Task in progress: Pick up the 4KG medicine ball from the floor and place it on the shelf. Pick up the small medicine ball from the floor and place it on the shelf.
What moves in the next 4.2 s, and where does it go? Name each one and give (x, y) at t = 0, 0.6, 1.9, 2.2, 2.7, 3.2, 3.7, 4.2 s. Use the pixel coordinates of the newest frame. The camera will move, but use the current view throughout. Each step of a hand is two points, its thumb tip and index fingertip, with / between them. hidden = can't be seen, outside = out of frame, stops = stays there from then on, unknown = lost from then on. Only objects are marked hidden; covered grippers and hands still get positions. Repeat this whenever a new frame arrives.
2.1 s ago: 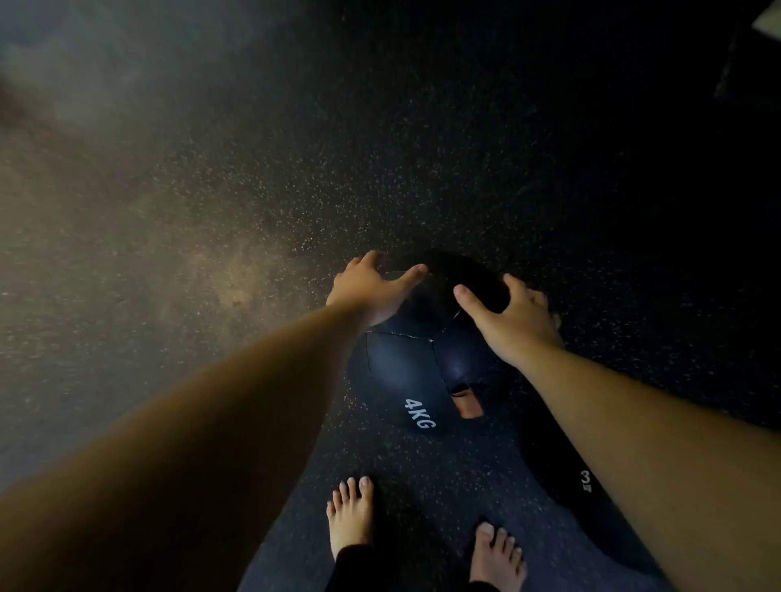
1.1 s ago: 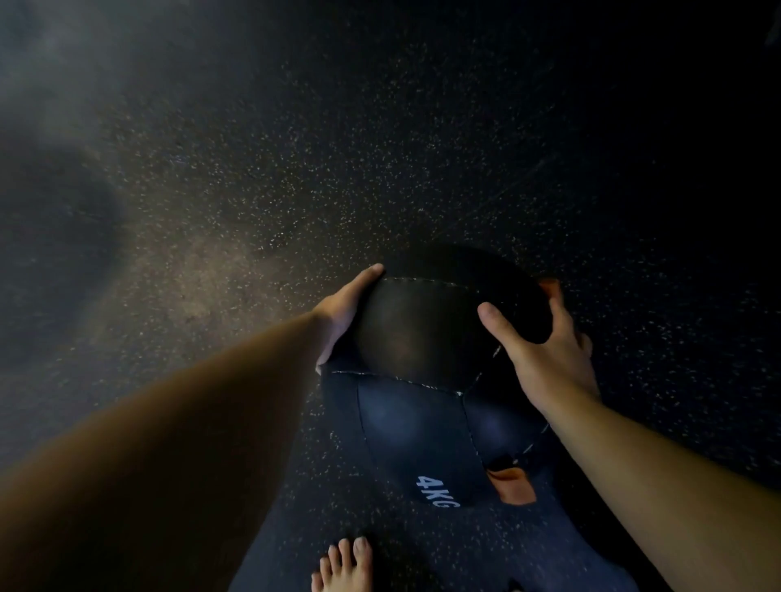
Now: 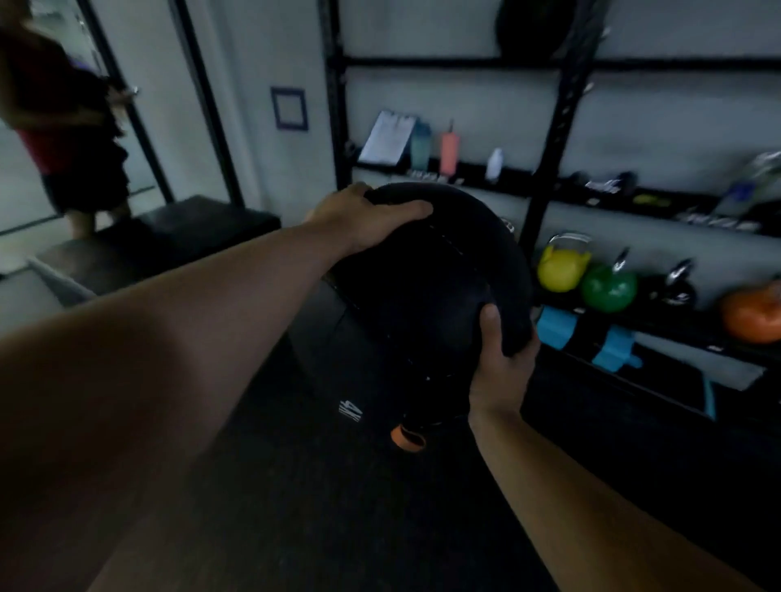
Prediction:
black 4KG medicine ball with orange tab: (412, 311) outside (668, 3) outside stops
left hand: (448, 185)/(399, 187) outside outside outside outside (673, 21)/(650, 21) (672, 104)/(655, 99) (564, 179)/(555, 175)
right hand: (505, 298)/(531, 300) outside outside outside outside (752, 61)/(777, 66) (737, 112)/(750, 126) (617, 196)/(632, 212)

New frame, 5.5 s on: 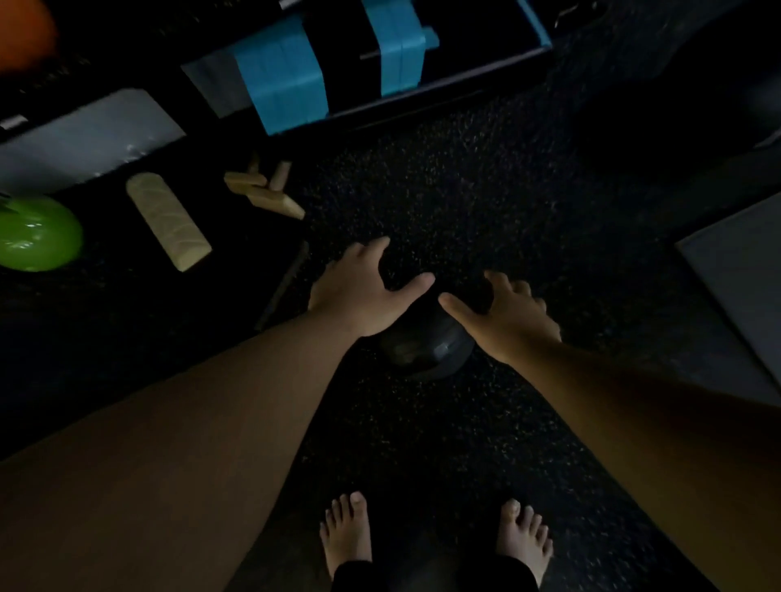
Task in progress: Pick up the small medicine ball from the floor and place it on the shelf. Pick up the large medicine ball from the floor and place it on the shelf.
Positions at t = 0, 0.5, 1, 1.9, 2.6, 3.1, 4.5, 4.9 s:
small black rubber medicine ball: (425, 334) (420, 329) (432, 239) hidden hidden hidden hidden hidden
left hand: (433, 272)/(385, 233) (417, 290)/(380, 288) (432, 205)/(377, 196) unknown
right hand: (441, 293)/(490, 266) (412, 319)/(465, 285) (425, 231)/(489, 189) unknown

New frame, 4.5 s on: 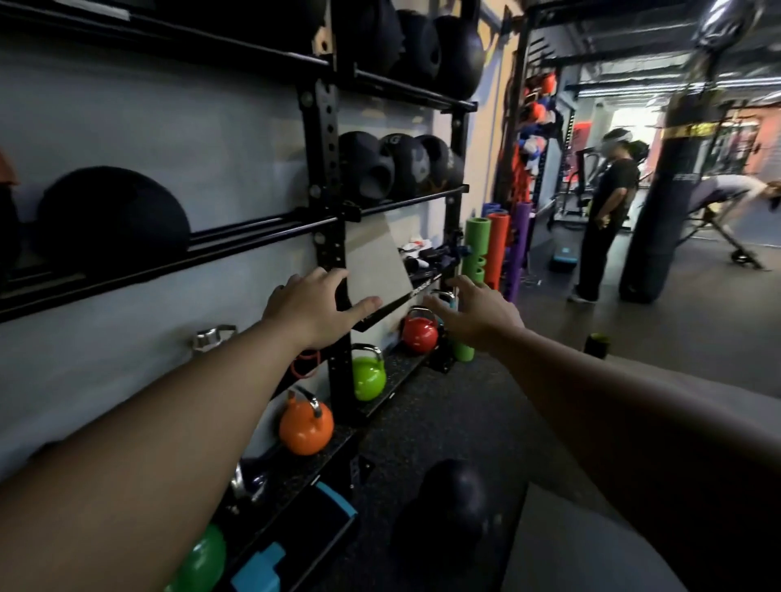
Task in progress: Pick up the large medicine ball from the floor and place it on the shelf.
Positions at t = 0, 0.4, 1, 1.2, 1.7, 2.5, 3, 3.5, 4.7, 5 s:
large black stitched medicine ball: (454, 498) (454, 498) (454, 498) (454, 498) (454, 498) (457, 489) (449, 429) (447, 295) (283, 168) (274, 170)
left hand: (385, 298)/(350, 271) (507, 354)/(449, 327) (523, 385)/(487, 373) (497, 394)/(472, 395) (462, 437)/(443, 441) (445, 461)/(424, 478) (444, 407)/(416, 418) (445, 279)/(405, 287) (280, 136)/(217, 131) (266, 140)/(206, 132)
right hand: (428, 296)/(449, 283) (547, 364)/(558, 348) (528, 394)/(538, 390) (510, 406)/(521, 405) (486, 444)/(493, 448) (464, 464)/(476, 469) (460, 412)/(468, 411) (455, 294)/(455, 290) (293, 143)/(297, 133) (289, 144)/(292, 136)

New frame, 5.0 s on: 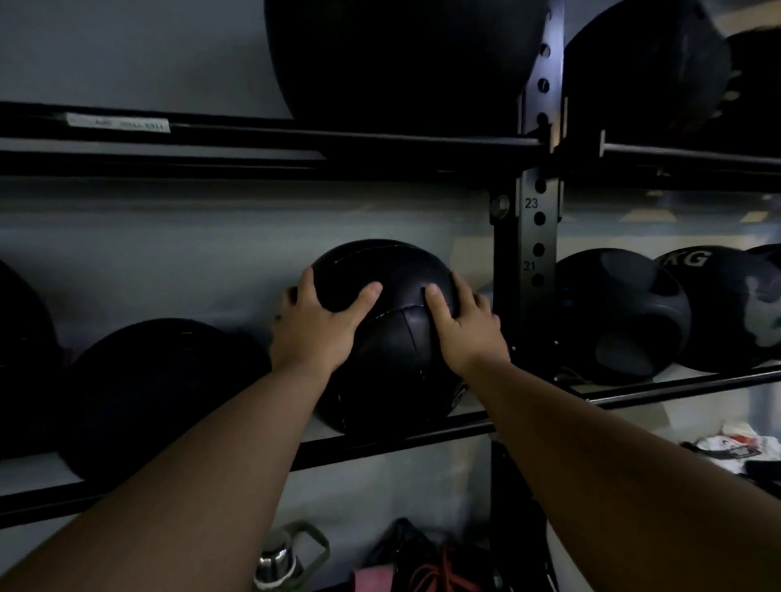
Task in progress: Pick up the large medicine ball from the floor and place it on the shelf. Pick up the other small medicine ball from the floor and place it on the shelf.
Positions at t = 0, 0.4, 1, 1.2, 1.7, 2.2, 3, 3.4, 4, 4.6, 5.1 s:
large black stitched medicine ball: (381, 336) (376, 339) (360, 348) stops
left hand: (377, 283)/(311, 269) (374, 349)/(312, 303) outside unknown
right hand: (431, 286)/(453, 268) (481, 348)/(502, 338) unknown

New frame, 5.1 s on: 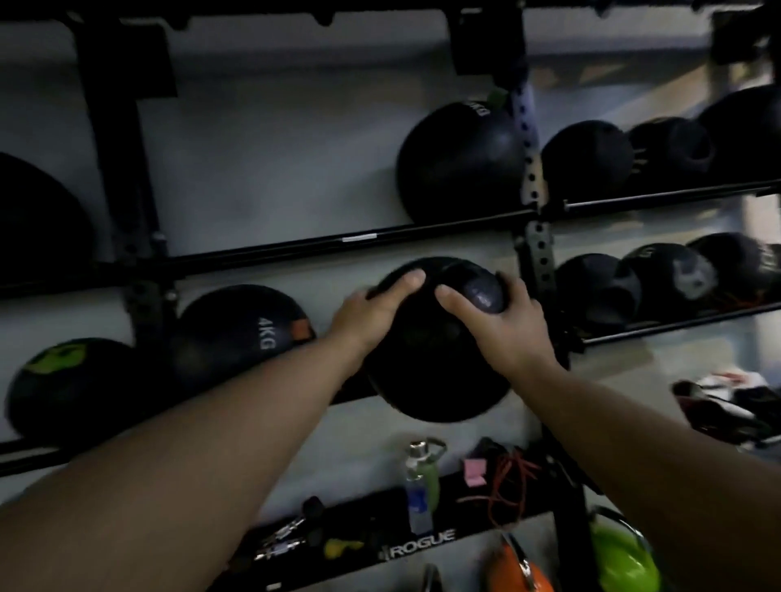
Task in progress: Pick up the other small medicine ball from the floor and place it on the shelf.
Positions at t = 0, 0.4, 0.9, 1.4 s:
small glossy black medicine ball: (439, 339) (298, 199) (296, 207) (299, 219)
left hand: (429, 266)/(408, 294) (285, 145)/(280, 165) (277, 178)/(270, 186) (266, 192)/(258, 212)
right hand: (442, 289)/(491, 265) (291, 157)/(342, 145) (298, 162)/(314, 166) (312, 181)/(314, 189)

